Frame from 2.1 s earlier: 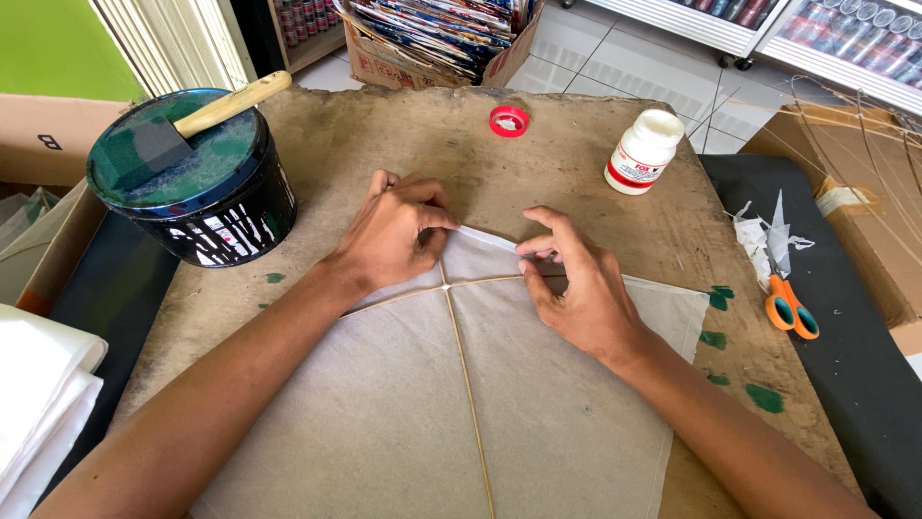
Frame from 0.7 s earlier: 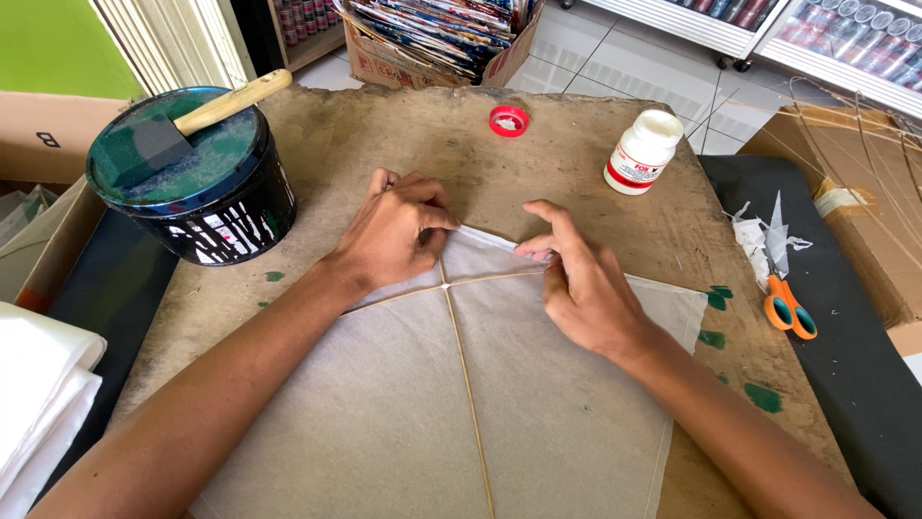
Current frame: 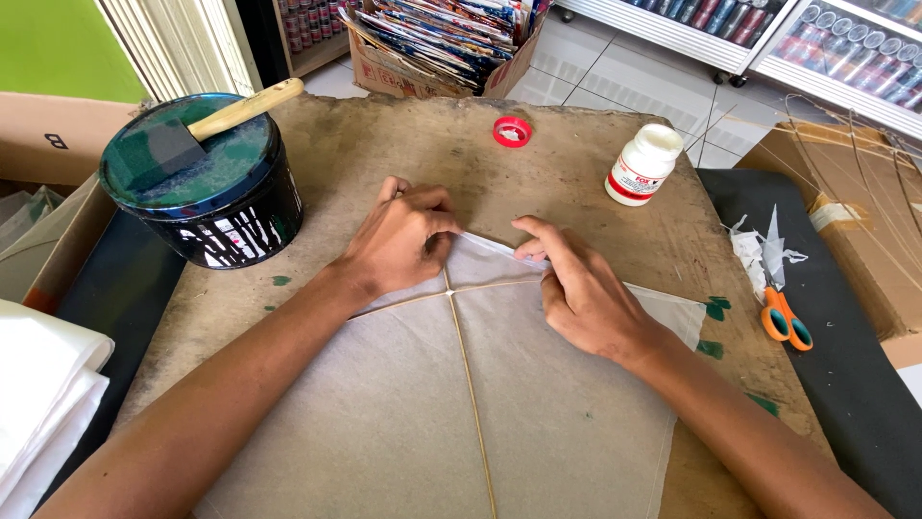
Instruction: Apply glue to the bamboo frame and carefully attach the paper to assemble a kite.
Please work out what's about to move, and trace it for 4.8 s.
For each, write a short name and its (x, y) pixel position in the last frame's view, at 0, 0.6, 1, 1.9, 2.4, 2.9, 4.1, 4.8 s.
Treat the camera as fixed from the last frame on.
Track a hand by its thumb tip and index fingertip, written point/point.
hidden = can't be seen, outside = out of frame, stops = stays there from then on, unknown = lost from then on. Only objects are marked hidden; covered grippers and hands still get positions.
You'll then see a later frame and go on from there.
left hand: (445, 236)/(460, 239) (443, 237)/(457, 241) (442, 238)/(459, 240) (439, 235)/(460, 234) (437, 238)/(457, 229) (429, 228)/(449, 214) (422, 221)/(438, 238) (430, 223)/(439, 237)
right hand: (550, 276)/(512, 222) (567, 280)/(522, 221) (619, 295)/(570, 235) (620, 287)/(576, 233) (505, 264)/(496, 203) (485, 263)/(464, 197) (485, 266)/(459, 205) (486, 263)/(455, 205)

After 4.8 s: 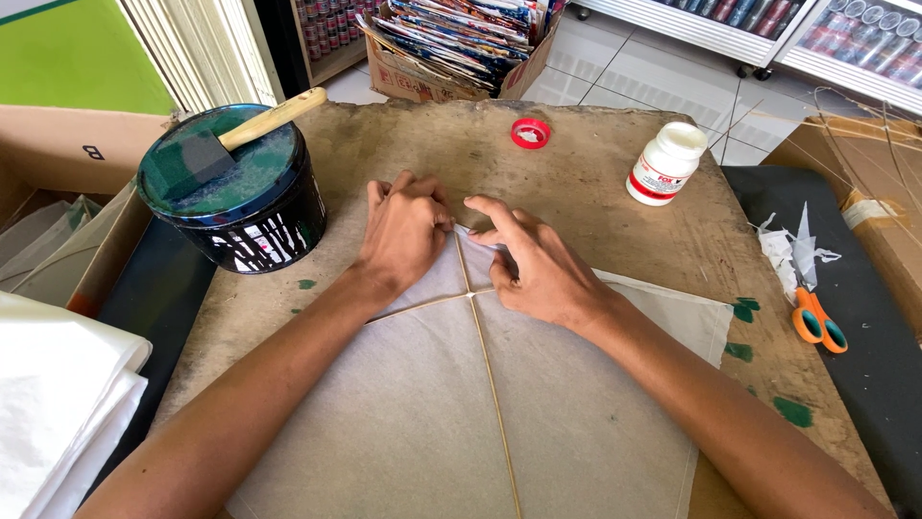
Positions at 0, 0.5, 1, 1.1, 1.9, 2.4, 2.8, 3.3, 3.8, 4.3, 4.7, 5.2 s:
white paper kite with bamboo frame: (490, 385) (489, 385) (487, 384) (486, 386) (482, 383) (479, 387) (476, 388) (474, 391) (466, 386) (456, 382) (463, 383) (478, 393)
left hand: (441, 223)/(450, 236) (450, 233)/(457, 245) (450, 230)/(458, 246) (450, 231)/(457, 247) (450, 238)/(465, 252) (445, 239)/(464, 250) (441, 235)/(463, 246) (449, 234)/(462, 239) (540, 296)/(533, 283) (544, 290)/(542, 289) (515, 274)/(495, 262) (510, 296)/(510, 301)
right hand: (497, 262)/(466, 203) (497, 262)/(465, 202) (521, 263)/(474, 202) (527, 267)/(477, 207) (562, 272)/(507, 216) (598, 281)/(545, 225) (629, 292)/(581, 235) (662, 280)/(616, 221) (683, 300)/(643, 222) (653, 290)/(623, 219) (635, 304)/(607, 243) (657, 311)/(614, 240)

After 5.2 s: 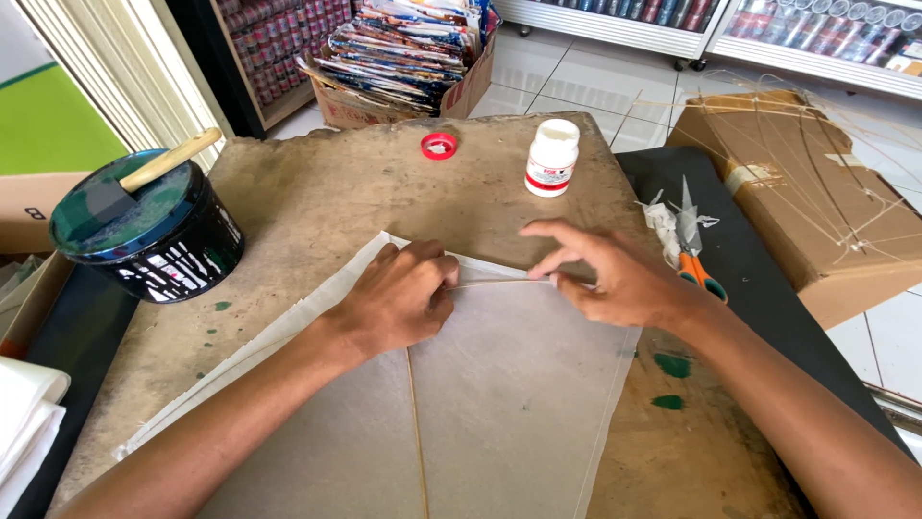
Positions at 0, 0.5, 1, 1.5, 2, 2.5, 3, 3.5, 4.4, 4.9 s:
white paper kite with bamboo frame: (412, 385) (427, 366) (448, 349) (466, 347) (432, 296) (434, 304) (437, 320) (442, 340) (435, 361) (437, 372)
left hand: (440, 294)/(442, 299) (459, 268)/(469, 277) (525, 272)/(542, 286) (563, 294)/(597, 308) (484, 200)/(496, 163) (541, 307)/(555, 290) (554, 306)/(567, 298) (556, 338)/(577, 338) (552, 415)/(564, 430) (568, 416)/(584, 416)
right hand: (561, 288)/(512, 229) (559, 254)/(539, 194) (584, 207)/(578, 139) (593, 196)/(596, 145) (617, 194)/(610, 143) (618, 252)/(589, 170) (616, 275)/(582, 188) (593, 268)/(572, 205) (574, 277)/(563, 225) (572, 265)/(572, 219)

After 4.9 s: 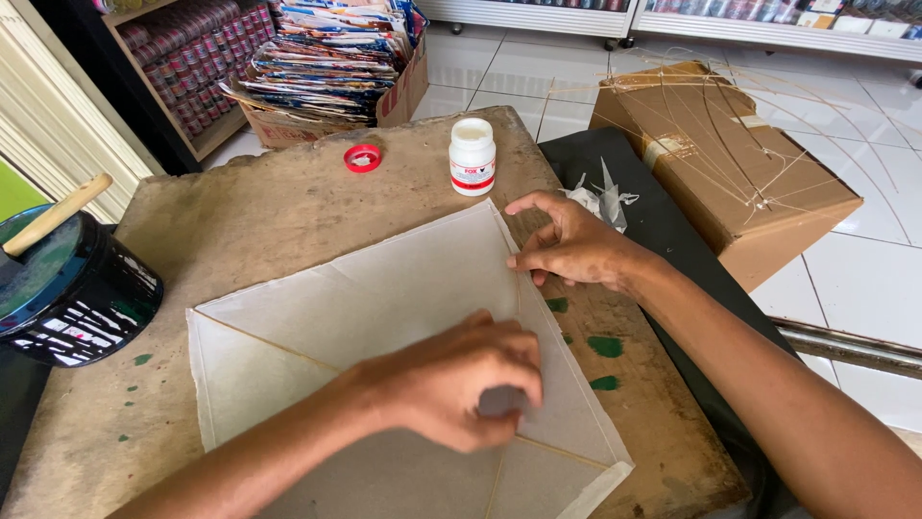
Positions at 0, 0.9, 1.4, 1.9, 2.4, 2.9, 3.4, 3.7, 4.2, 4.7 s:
white paper kite with bamboo frame: (389, 394) (392, 398) (395, 395) (395, 383) stops
left hand: (513, 421)/(528, 418) (454, 230)/(463, 216) (453, 227)/(460, 219) (447, 216)/(455, 214) (444, 214)/(454, 211) (444, 216)/(454, 215) (490, 247)/(493, 239) (486, 252)/(493, 242) (481, 251)/(489, 243) (479, 249)/(487, 240)
right hand: (507, 267)/(504, 221) (515, 275)/(505, 217) (516, 270)/(508, 215) (532, 240)/(523, 203) (535, 236)/(521, 206) (551, 253)/(509, 214) (555, 261)/(494, 200) (558, 261)/(492, 195) (557, 273)/(494, 187) (554, 312)/(504, 203)

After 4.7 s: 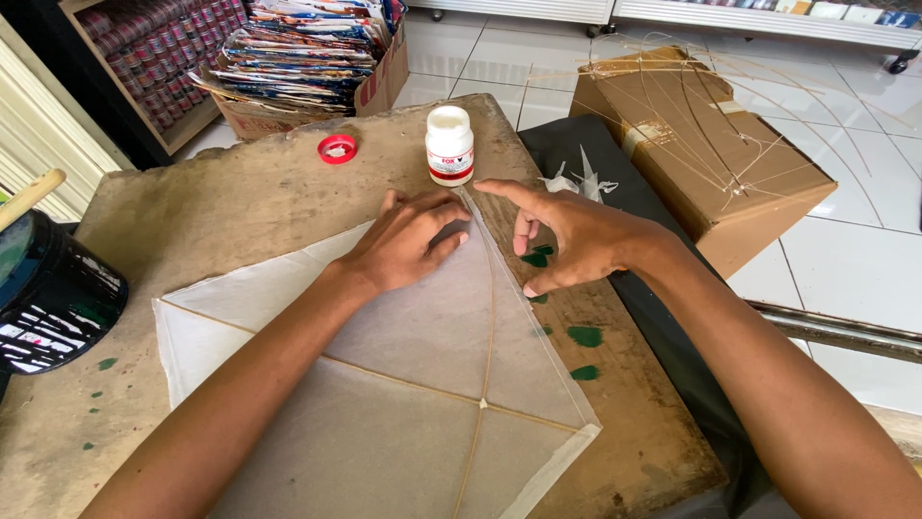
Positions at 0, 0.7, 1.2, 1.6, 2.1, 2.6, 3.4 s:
white paper kite with bamboo frame: (379, 373) (386, 386) (386, 386) (386, 386) (386, 386) (386, 386) (404, 391)
white glue jar with red label: (449, 146) (458, 150) (460, 151) (463, 152) (463, 150) (465, 147) (468, 142)
left hand: (457, 237)/(466, 228) (481, 173)/(459, 139) (468, 175)/(463, 132) (468, 176)/(468, 131) (468, 178)/(469, 132) (474, 179)/(466, 130) (464, 210)/(476, 199)
right hand: (533, 298)/(481, 189) (494, 193)/(491, 145) (461, 173)/(461, 135) (467, 178)/(468, 151) (467, 180)/(475, 159) (473, 181)/(465, 130) (499, 223)/(491, 195)

